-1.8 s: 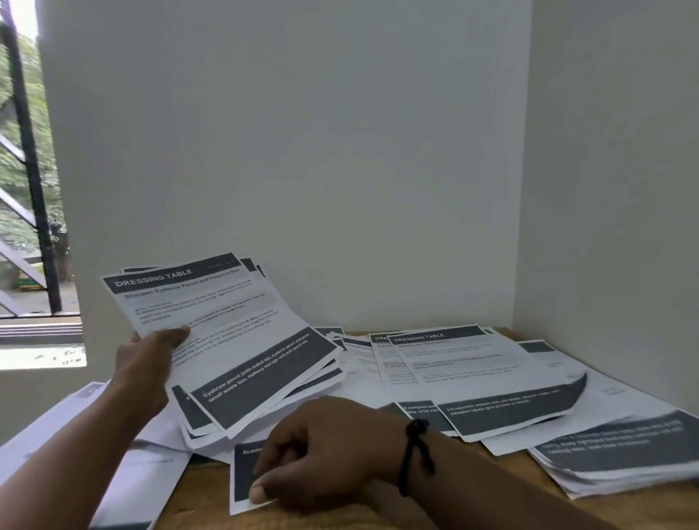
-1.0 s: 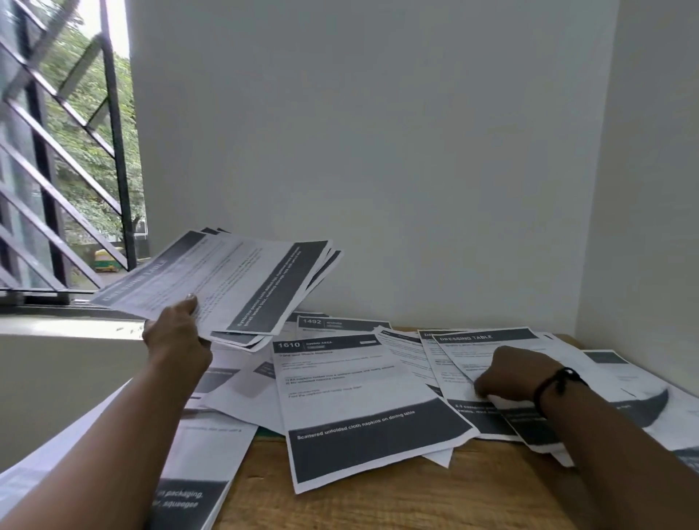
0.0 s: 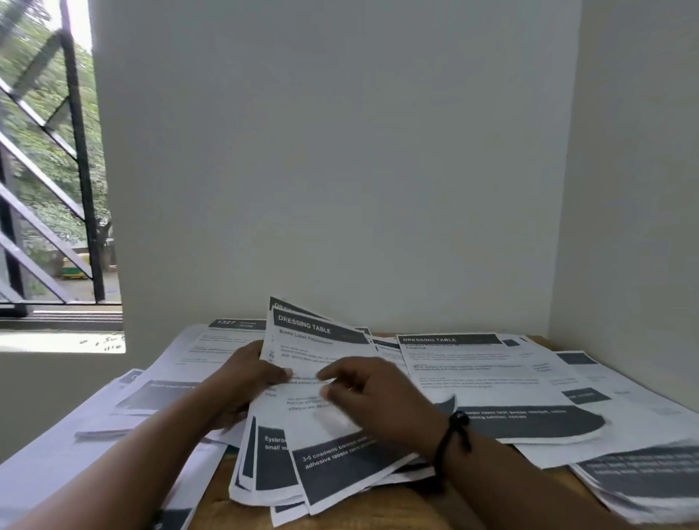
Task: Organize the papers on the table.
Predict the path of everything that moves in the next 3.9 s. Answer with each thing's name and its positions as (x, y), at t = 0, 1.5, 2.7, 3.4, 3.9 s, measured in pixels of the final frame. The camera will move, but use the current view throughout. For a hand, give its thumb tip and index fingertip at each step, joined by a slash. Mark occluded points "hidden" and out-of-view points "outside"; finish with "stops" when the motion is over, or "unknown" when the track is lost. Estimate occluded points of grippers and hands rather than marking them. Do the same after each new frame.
stack of Dressing Table papers: (268, 426) (315, 378) (331, 370) (420, 334) (426, 305)
Dressing Table bottle label sheet: (333, 399) (319, 367) hidden hidden hidden
Dressing Table compact powder sheet: (486, 382) (464, 350) (326, 367) (416, 365) (476, 319)
left hand: (291, 381)/(290, 360) (247, 325)/(255, 334) (284, 335)/(281, 318) (371, 340)/(362, 321) (381, 341)/(373, 327)
right hand: (322, 386)/(314, 373) (446, 343)/(457, 358) (383, 339)/(422, 322) (456, 346)/(456, 333) (495, 360)/(495, 366)

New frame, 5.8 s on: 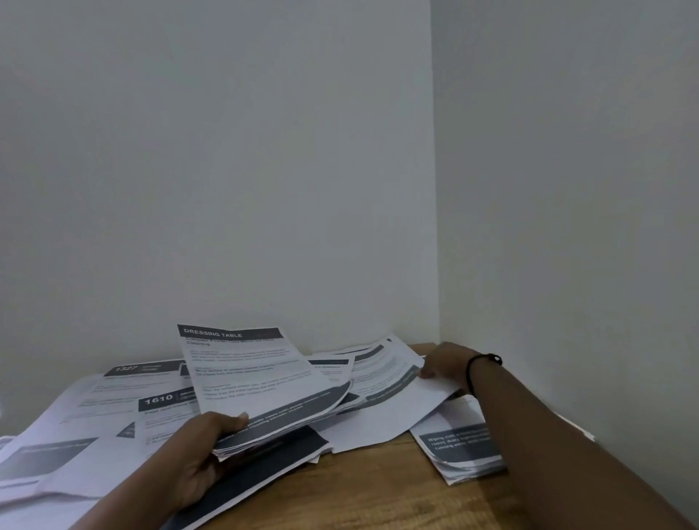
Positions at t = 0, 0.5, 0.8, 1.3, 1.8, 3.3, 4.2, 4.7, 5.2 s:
stack of Dressing Table papers: (257, 382) (260, 388) (265, 391) (265, 389) (312, 373) (416, 420) stops
Dressing Table compact powder sheet: (257, 377) (261, 381) (266, 387) (267, 384) (310, 365) hidden hidden hidden hidden
stack of papers with dark bands: (464, 432) (448, 408) (452, 407) (431, 378) (417, 360) stops
printed sheet numbered 1610: (175, 421) (175, 421) (175, 421) (175, 421) (175, 421) (230, 441) (246, 429) stops
printed sheet numbered 3793: (104, 459) (104, 459) (104, 459) (104, 459) (104, 459) (104, 459) (104, 459) (104, 459) (157, 374)
left hand: (254, 426)/(258, 426) (253, 430)/(255, 423) (255, 430)/(255, 422) (256, 432)/(257, 421) (301, 412)/(306, 410) (207, 418)/(179, 436) (108, 433)/(56, 441) (73, 415)/(73, 406) (167, 389)/(170, 367)

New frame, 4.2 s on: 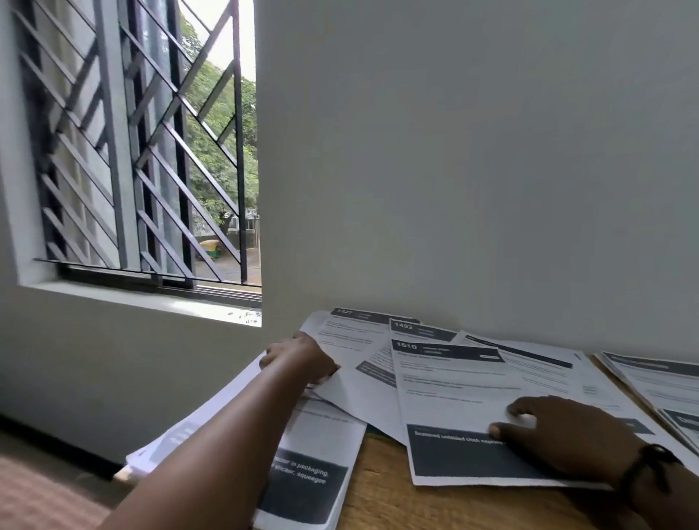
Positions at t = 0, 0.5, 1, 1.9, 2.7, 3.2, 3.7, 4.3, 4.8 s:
printed sheet numbered 1610: (470, 404) (466, 404) (470, 405) (474, 413) (434, 314) (347, 272) (387, 291) (385, 434) hidden
sheet with thin dark bands: (530, 366) (530, 366) (530, 366) (530, 366) (530, 366) (502, 384) (522, 342) (448, 379) (389, 320)
sheet with thin dark bands: (606, 399) (606, 399) (606, 399) (606, 399) (606, 399) (606, 399) (606, 399) (606, 399) (549, 404)
printed sheet numbered 3793: (366, 388) (366, 388) (409, 327) (412, 420) stops
left hand: (347, 364)/(308, 356) (331, 342)/(327, 334) (410, 342)/(409, 323) (442, 373)/(410, 359) (382, 317)/(382, 314) (336, 305)/(327, 310) (362, 318)/(355, 324) (396, 333)/(389, 356) (344, 320)/(343, 312)
right hand: (485, 417)/(498, 399) (485, 416)/(497, 401) (487, 422)/(498, 402) (518, 431)/(556, 419) (554, 345)/(540, 368) (468, 445)/(475, 413) (578, 339)/(570, 341) (460, 411)/(442, 400) (510, 444)/(517, 400)

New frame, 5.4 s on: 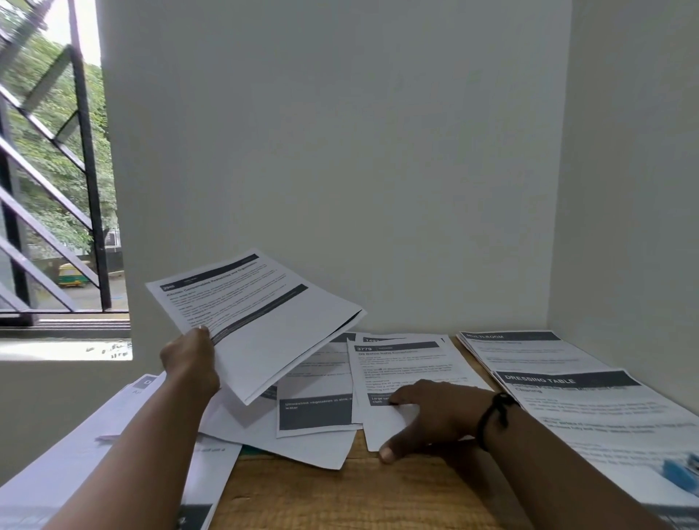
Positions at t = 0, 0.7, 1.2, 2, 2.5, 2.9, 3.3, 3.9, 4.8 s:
sheet with thin dark bands: (257, 319) (260, 317) (302, 378) hidden hidden hidden hidden hidden hidden
sheet with thin dark bands: (413, 385) (406, 374) (387, 344) (257, 315) (248, 315) (254, 317) (312, 382) hidden hidden
sheet with thin dark bands: hidden hidden hidden (404, 375) (407, 376) (395, 355) (410, 325) (320, 388) (326, 389)
Kitchen formula milk sheet: hidden (411, 433) (411, 433) (411, 433) (411, 433) (411, 433) (411, 433) (411, 433) (399, 318)
left hand: (209, 329)/(203, 328) (209, 326)/(209, 324) (267, 346)/(266, 353) (219, 344)/(211, 333) (208, 342)/(182, 329) (213, 342)/(194, 324) (257, 364)/(269, 360) (271, 370)/(270, 363) (274, 359)/(271, 361)
right hand: (379, 452)/(385, 394) (394, 408)/(419, 411) (368, 376)/(406, 386) (393, 420)/(404, 379) (361, 421)/(392, 393) (409, 353)/(417, 358) (402, 319)/(402, 303) (344, 419)/(353, 378) (418, 311)/(411, 304)

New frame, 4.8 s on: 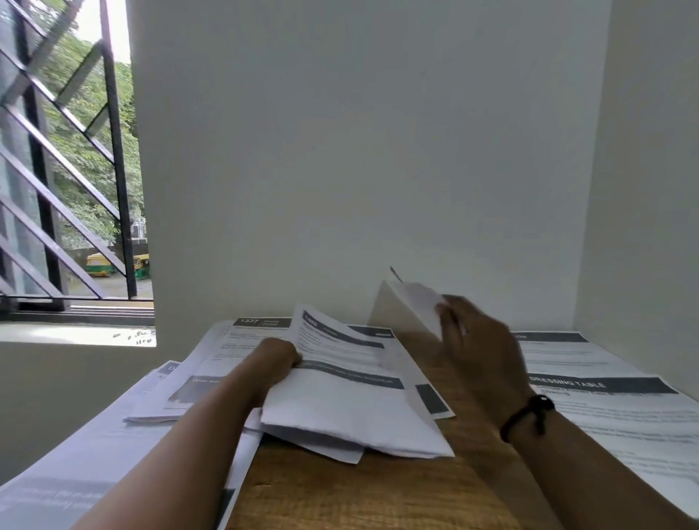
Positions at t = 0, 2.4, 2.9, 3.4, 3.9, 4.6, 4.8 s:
Kitchen formula milk sheet: (426, 311) (410, 401) (415, 398) (487, 440) hidden hidden hidden
printed sheet numbered 3793: (322, 446) (270, 288) (314, 290) (391, 370) (401, 380) (429, 399) (434, 398)
printed sheet numbered 1492: (410, 372) (410, 372) (410, 372) (410, 372) (410, 372) (341, 359) (317, 301)
left hand: (294, 351)/(290, 352) (219, 289)/(215, 289) (272, 304)/(269, 304) (321, 349)/(325, 359) (338, 360)/(348, 350) (322, 363)/(312, 329) (283, 315)/(293, 288)
right hand: (443, 306)/(435, 299) (447, 379)/(447, 371) (448, 364)/(447, 356) (446, 358)/(435, 352) (452, 321)/(436, 338) (478, 380)/(465, 353) (478, 377)/(465, 353)

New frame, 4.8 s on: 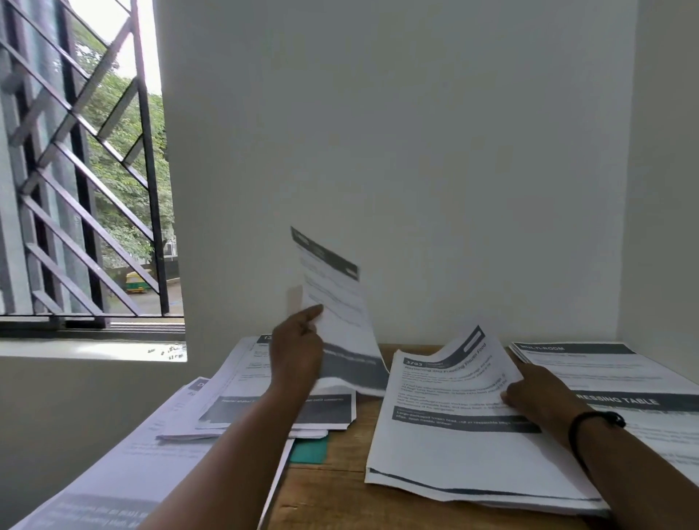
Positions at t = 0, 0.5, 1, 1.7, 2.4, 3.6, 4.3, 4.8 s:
printed sheet numbered 3793: (464, 417) (536, 448) hidden hidden hidden hidden hidden hidden
printed sheet numbered 1492: (339, 317) (425, 355) (439, 399) (435, 407) (440, 408) hidden hidden hidden
printed sheet numbered 1327: (251, 382) (251, 382) (251, 382) (295, 381) (348, 313) (563, 283) hidden hidden
left hand: (306, 331)/(315, 304) (364, 364)/(371, 353) (392, 399)/(375, 356) (265, 390)/(222, 375) (296, 333)/(296, 334) (397, 304)/(399, 291) (399, 296)/(402, 299) (428, 288)/(415, 278)
right hand: (511, 394)/(497, 368) (490, 369)/(483, 361) (469, 361)/(467, 368) (472, 399)/(469, 381) (475, 388)/(474, 379) (505, 283)/(506, 279) (515, 314)/(513, 321) (538, 293)/(531, 291)

